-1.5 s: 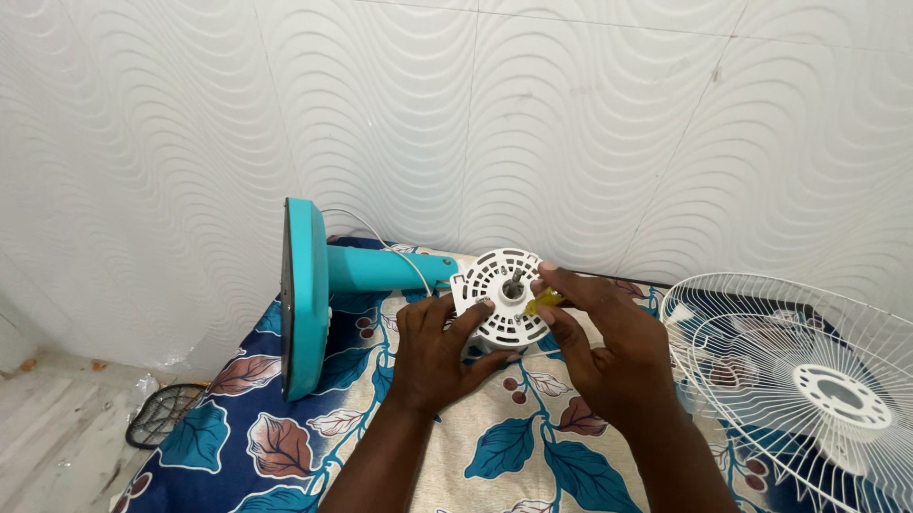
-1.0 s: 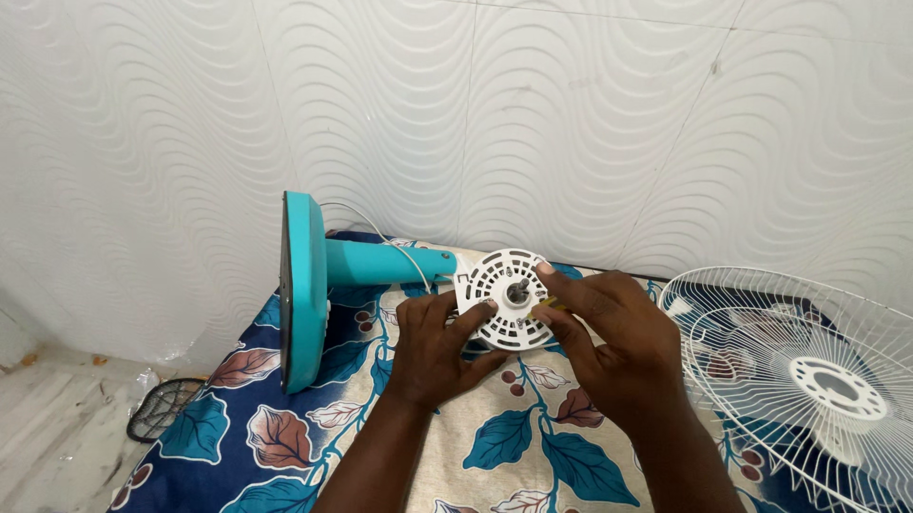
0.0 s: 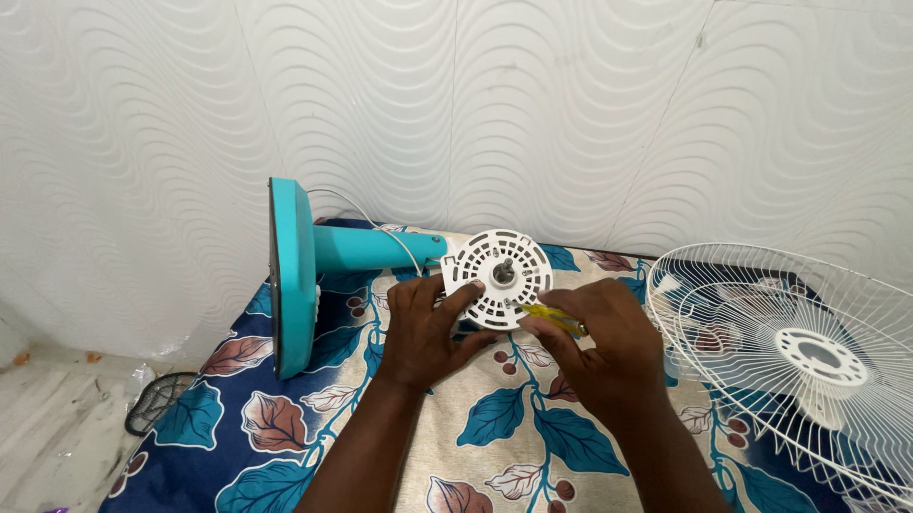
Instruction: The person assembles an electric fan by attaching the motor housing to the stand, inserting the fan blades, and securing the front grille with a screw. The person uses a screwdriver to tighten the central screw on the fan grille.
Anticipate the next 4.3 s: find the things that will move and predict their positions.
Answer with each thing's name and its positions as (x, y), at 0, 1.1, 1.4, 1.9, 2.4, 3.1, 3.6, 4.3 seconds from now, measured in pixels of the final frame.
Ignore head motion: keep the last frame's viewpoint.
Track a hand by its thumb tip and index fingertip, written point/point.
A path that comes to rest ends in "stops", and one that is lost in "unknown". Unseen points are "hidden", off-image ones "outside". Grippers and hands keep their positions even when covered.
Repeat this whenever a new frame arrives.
yellow screwdriver: (542, 313) (535, 312) (537, 324) (545, 328) (541, 330) (538, 333) stops
left hand: (499, 340)/(479, 286) (486, 307)/(439, 255) (486, 304)/(422, 241) (472, 302)/(444, 246) (475, 301)/(439, 247) (474, 298)/(440, 246) (473, 301)/(440, 248) (475, 306)/(440, 251)
right hand: (527, 327)/(546, 293) (531, 328)/(549, 311) (532, 338)/(549, 322) (535, 335)/(545, 324) (534, 339)/(541, 328) (535, 347)/(544, 332) (540, 347)/(537, 330) (530, 346)/(554, 352)

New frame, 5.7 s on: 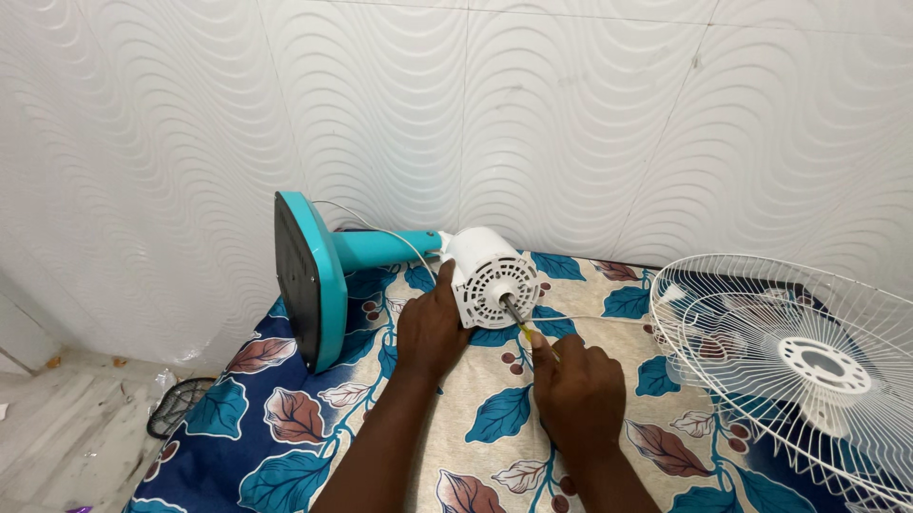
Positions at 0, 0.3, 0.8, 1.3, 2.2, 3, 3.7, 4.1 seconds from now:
yellow screwdriver: (529, 333) (527, 336) (531, 340) (533, 338) (534, 350) (517, 382) stops
white wire fan grille: (823, 363) (823, 363) (823, 363) (823, 363) (823, 363) (823, 363) (825, 361) (815, 278)
right hand: (531, 347)/(552, 351) (522, 349)/(543, 351) (527, 349)/(551, 364) (529, 351)/(550, 358) (535, 368)/(549, 357) (561, 341)/(566, 344) (693, 360)/(677, 358) (677, 358)/(654, 341)

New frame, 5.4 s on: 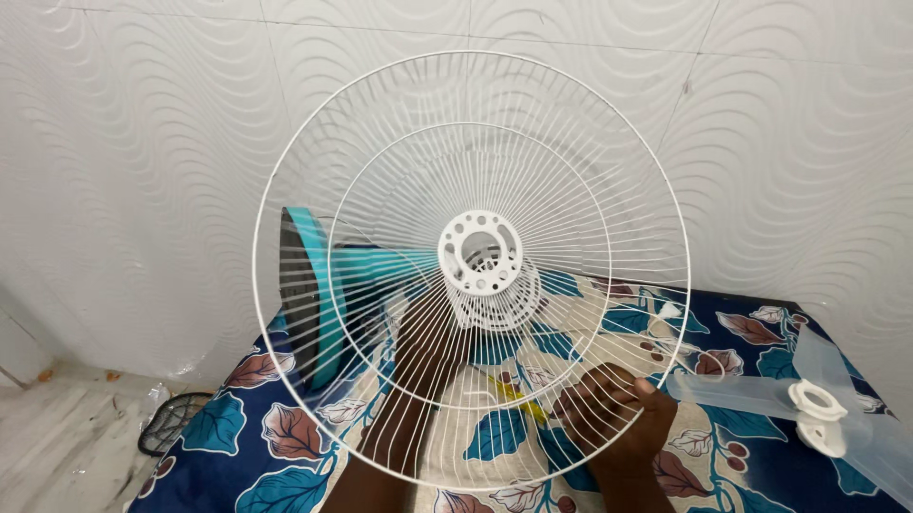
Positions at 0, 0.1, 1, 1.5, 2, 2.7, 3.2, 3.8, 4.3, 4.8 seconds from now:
white wire fan grille: (479, 254) (468, 264) (507, 260) (508, 254) (487, 247) (477, 250) (498, 245) (494, 266) (487, 269) (499, 270)
left hand: (475, 312)/(466, 273) (475, 313)/(466, 274) (473, 312)/(466, 275) (474, 311)/(467, 276) (472, 309)/(466, 275) (471, 308)/(467, 277) (469, 308)/(467, 280) (465, 304)/(464, 278) (459, 302)/(459, 275) (458, 298)/(460, 276)
right hand: (642, 372)/(590, 383) (642, 372)/(593, 378) (685, 371)/(641, 386) (683, 372)/(639, 384) (651, 376)/(593, 389) (645, 381)/(585, 391) (659, 391)/(587, 392) (636, 401)/(578, 413) (584, 398)/(545, 406) (611, 403)/(556, 414)

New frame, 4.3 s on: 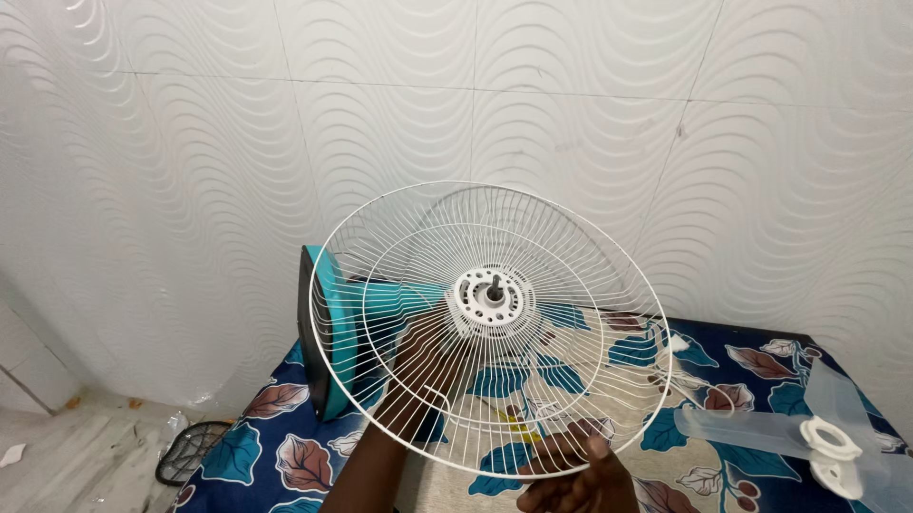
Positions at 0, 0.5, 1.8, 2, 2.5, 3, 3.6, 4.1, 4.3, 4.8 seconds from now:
white wire fan grille: (492, 296) (503, 297) (505, 293) (509, 288) (512, 286) (513, 276) stops
left hand: (465, 328)/(466, 302) (465, 325)/(466, 303) (362, 290)/(337, 246) (349, 293)/(350, 278) (370, 274)/(352, 258) (416, 274)/(379, 232) (471, 272)/(432, 234) (523, 275)/(514, 257) (524, 258)/(512, 254) (524, 251)/(513, 247)
right hand: (589, 425)/(551, 432) (615, 430)/(561, 440) (617, 424)/(555, 439) (651, 424)/(560, 440) (740, 349)/(672, 329) (691, 267)/(677, 261) (687, 290)/(658, 293) (685, 304)/(657, 305) (682, 305)/(651, 304) (677, 304)/(667, 302)

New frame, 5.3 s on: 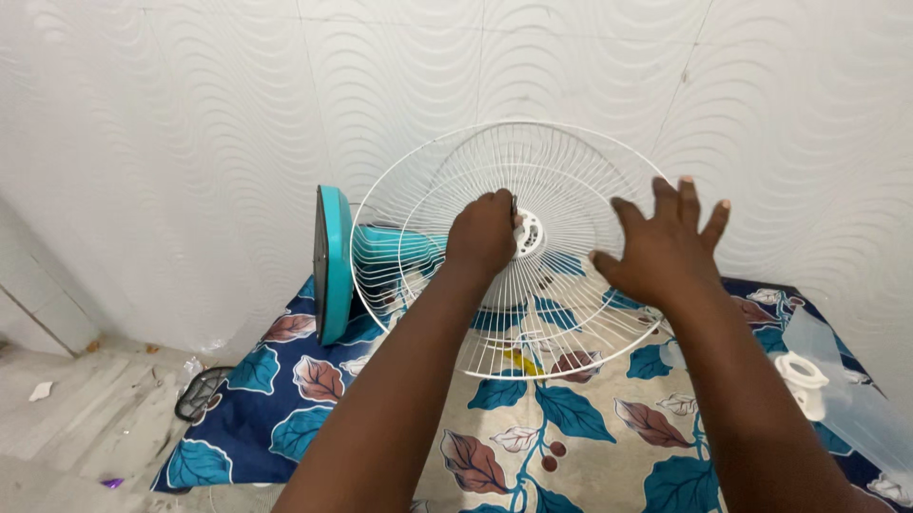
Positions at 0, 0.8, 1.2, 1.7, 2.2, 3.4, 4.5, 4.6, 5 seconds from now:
white wire fan grille: (512, 234) (518, 250) stops
left hand: (520, 215)/(509, 212) (518, 222)/(515, 225) (523, 221)/(522, 224) (521, 242)/(516, 237) (520, 261)/(516, 238) (405, 203)/(388, 182) (413, 232)/(377, 197) (412, 229)/(377, 200) (401, 216)/(371, 202)
right hand: (593, 262)/(622, 202) (527, 295)/(526, 222) (533, 292)/(529, 228) stops

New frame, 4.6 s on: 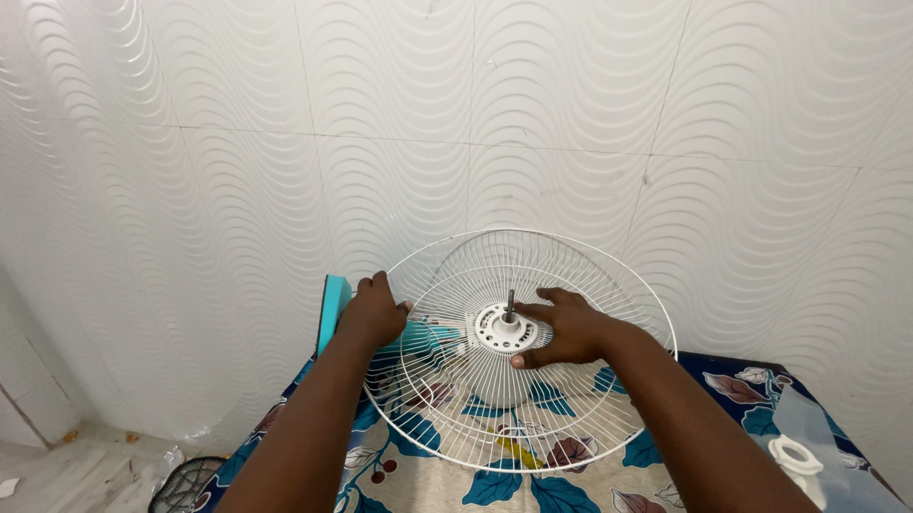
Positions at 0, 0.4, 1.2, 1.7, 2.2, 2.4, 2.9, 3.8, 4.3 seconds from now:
left hand: (410, 305)/(378, 277) (399, 292)/(372, 278) (397, 286)/(387, 279) (389, 287)/(381, 275) (379, 283)/(376, 286) (381, 276)/(370, 280) (385, 277)/(377, 285) (377, 275)/(374, 274) (373, 283)/(371, 258)
right hand: (518, 368)/(516, 307) (522, 370)/(515, 309) (527, 378)/(516, 316) (523, 372)/(517, 310) (529, 358)/(535, 302) (592, 317)/(611, 279) (638, 318)/(627, 314) (641, 320)/(629, 300) (660, 298)/(634, 283)

